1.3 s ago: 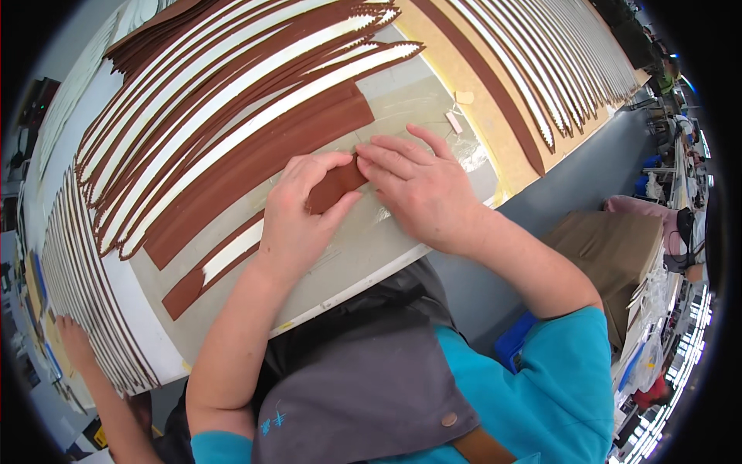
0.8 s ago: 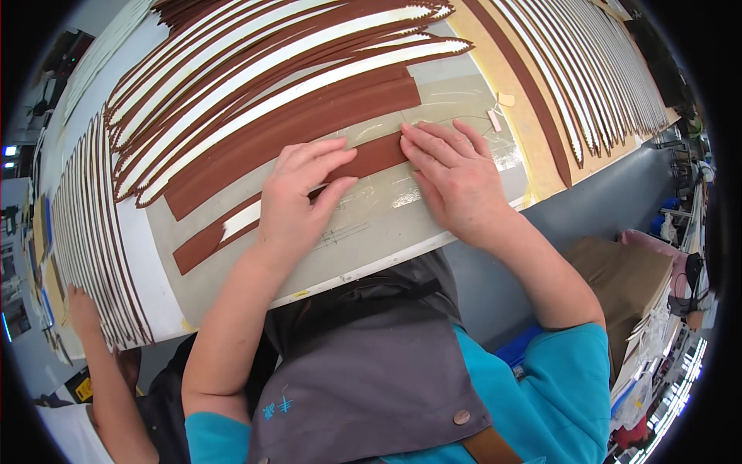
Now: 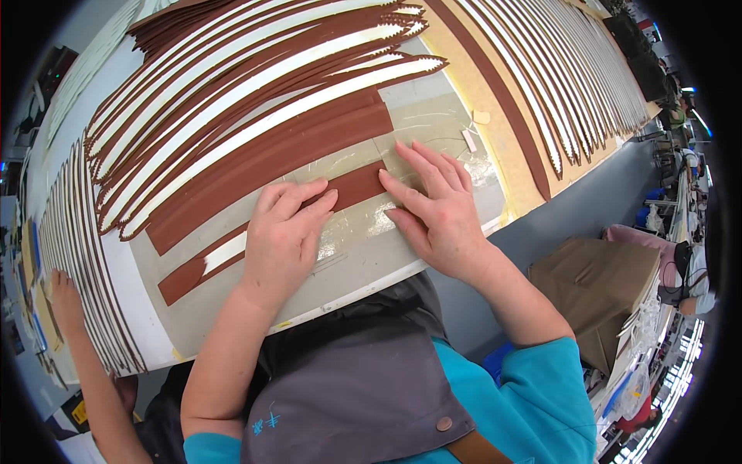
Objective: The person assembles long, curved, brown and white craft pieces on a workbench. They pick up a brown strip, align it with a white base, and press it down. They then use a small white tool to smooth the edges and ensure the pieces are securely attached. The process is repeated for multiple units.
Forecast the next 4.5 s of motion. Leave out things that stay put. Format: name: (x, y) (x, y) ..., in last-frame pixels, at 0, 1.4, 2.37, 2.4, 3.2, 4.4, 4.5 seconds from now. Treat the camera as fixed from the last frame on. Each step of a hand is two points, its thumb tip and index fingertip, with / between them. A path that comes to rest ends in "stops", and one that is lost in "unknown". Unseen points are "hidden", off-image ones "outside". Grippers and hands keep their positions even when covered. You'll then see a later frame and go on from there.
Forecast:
left hand: (322, 215)/(331, 194) (355, 262)/(342, 209) (364, 262)/(333, 202) (359, 264)/(327, 204) (326, 207)/(317, 192) (313, 246)/(321, 207) (314, 253)/(314, 213)
right hand: (396, 213)/(384, 177) (380, 240)/(385, 172) (382, 238)/(360, 179) (383, 238)/(361, 180) (379, 176)/(372, 157) (389, 214)/(382, 182) (390, 212)/(383, 181)

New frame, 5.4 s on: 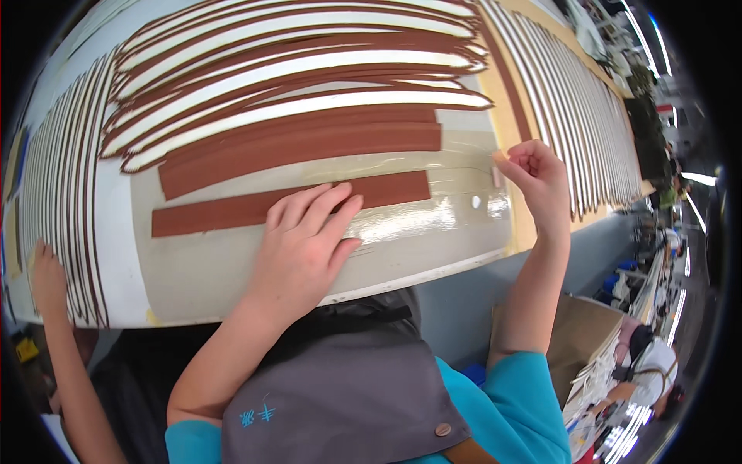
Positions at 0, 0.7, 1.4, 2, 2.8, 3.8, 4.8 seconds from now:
small pale orange chalk: (500, 157) (360, 176) (378, 167) (358, 179) (368, 169) (410, 154) (368, 208)
right hand: (499, 156)/(503, 156) (361, 176)/(360, 168) (378, 165)/(373, 158) (360, 175)/(356, 169) (367, 164)/(366, 149) (411, 148)/(411, 134) (365, 202)/(370, 196)

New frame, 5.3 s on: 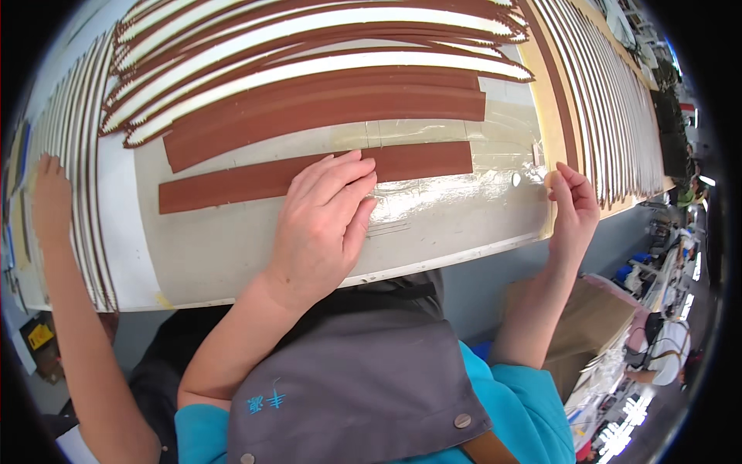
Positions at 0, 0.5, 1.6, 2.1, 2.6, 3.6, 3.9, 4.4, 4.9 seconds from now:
folded brown strip with square ends: (311, 174) (323, 167) (329, 92) (327, 100) stops
pointed brown and white strip: (325, 65) (325, 65) (325, 65) (323, 77) (334, 71) (336, 186) (370, 206) (346, 176) (348, 165)
small pale orange chalk: (552, 179) hidden hidden hidden hidden hidden hidden (552, 234) hidden
left hand: (367, 202)/(372, 181) (244, 199)/(230, 172) (290, 125)/(272, 80) (309, 130)/(298, 90) (328, 124)/(303, 90) (299, 215)/(347, 149) (282, 258)/(327, 255) (362, 231)/(375, 180) (360, 209)/(363, 165)
right hand: (558, 173)/(556, 164) (473, 176)/(480, 142) (443, 101)/(435, 56) (474, 70)/(482, 56) (475, 77)/(479, 61) (559, 159)/(553, 148) (555, 185)/(552, 173) (495, 162)/(497, 153) (539, 173)/(547, 154)

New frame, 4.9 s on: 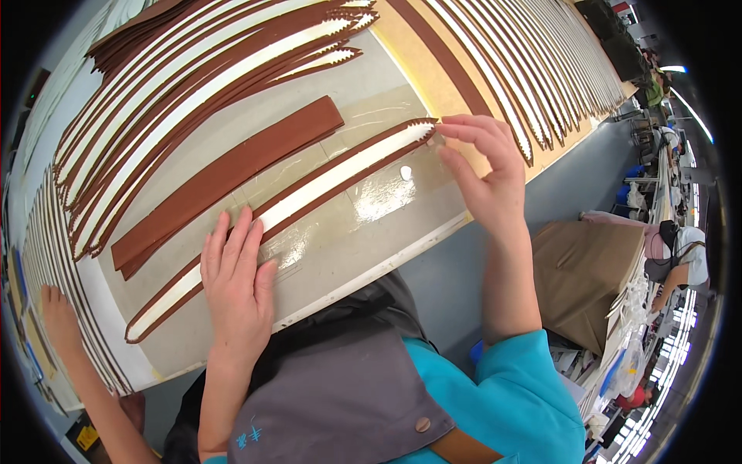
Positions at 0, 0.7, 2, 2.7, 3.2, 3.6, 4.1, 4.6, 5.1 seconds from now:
pointed brown and white strip: (276, 215) (268, 217) (252, 228) (258, 227) (243, 231) (242, 232) (240, 233) (230, 239) (230, 242)
left hand: (269, 262)/(258, 223) (235, 257)/(228, 238) (310, 216)/(323, 188) (306, 212)/(324, 179) (310, 214)/(330, 183) (314, 209)/(333, 182) (316, 205)/(334, 183) (329, 209)/(308, 167) (319, 206)/(309, 172)
right hand: (437, 153)/(435, 129) (391, 188)/(391, 153) (403, 172)/(403, 146) (401, 175)/(401, 147) (398, 165)/(402, 128) (391, 151)/(401, 129) (354, 180)/(340, 168) (347, 196)/(331, 187) (337, 225)/(328, 168)

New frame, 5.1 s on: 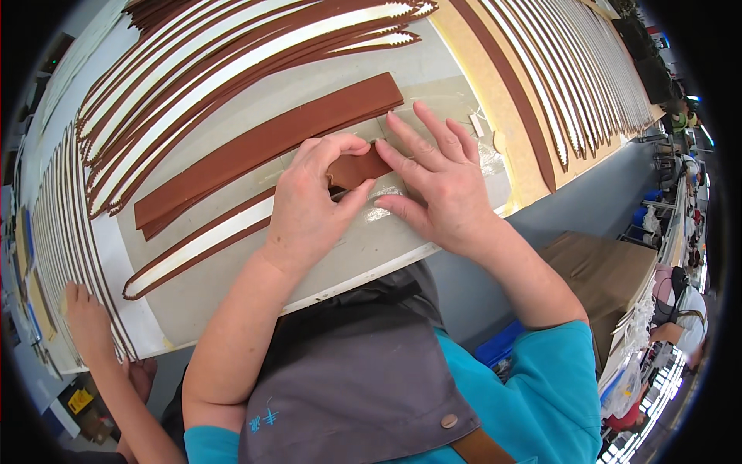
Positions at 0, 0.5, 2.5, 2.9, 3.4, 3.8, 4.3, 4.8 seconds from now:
pointed brown and white strip: (267, 209) (254, 217) (239, 226) (239, 205) (255, 217) (256, 215) (251, 219) (246, 217)
left hand: (366, 181)/(361, 146) (328, 193)/(321, 160) (318, 220)/(316, 190) (307, 195)/(317, 174) (302, 214)/(318, 186) (301, 216)/(319, 187) (300, 220)/(320, 186) (300, 231)/(306, 201)
right hand: (381, 203)/(379, 145) (384, 193)/(379, 145) (394, 173)/(385, 140) (386, 156)/(391, 157) (393, 211)/(389, 162) stops

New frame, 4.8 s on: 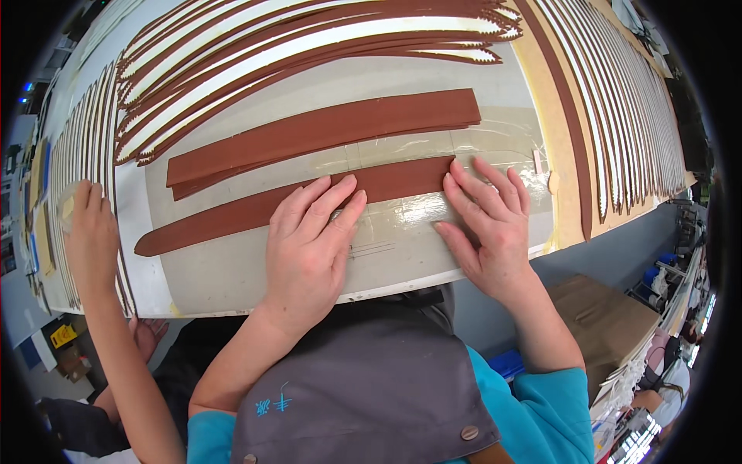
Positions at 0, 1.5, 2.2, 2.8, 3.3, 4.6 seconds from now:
pointed brown and white strip: (292, 200) (296, 196) (300, 200) (305, 195) (277, 203) (278, 202)
small pale orange chalk: (553, 182) (553, 182) (552, 181) (550, 180) (490, 173) (382, 183)
left hand: (346, 226)/(361, 197) (348, 228)/(358, 190) (346, 224)/(350, 188) (343, 227)/(350, 190) (358, 228)/(360, 191) (363, 228)/(362, 190)
right hand: (443, 226)/(445, 181) (440, 225)/(446, 178) (525, 187)/(529, 174) (551, 183)/(564, 171) (486, 178)/(492, 160) (385, 175)/(392, 167)

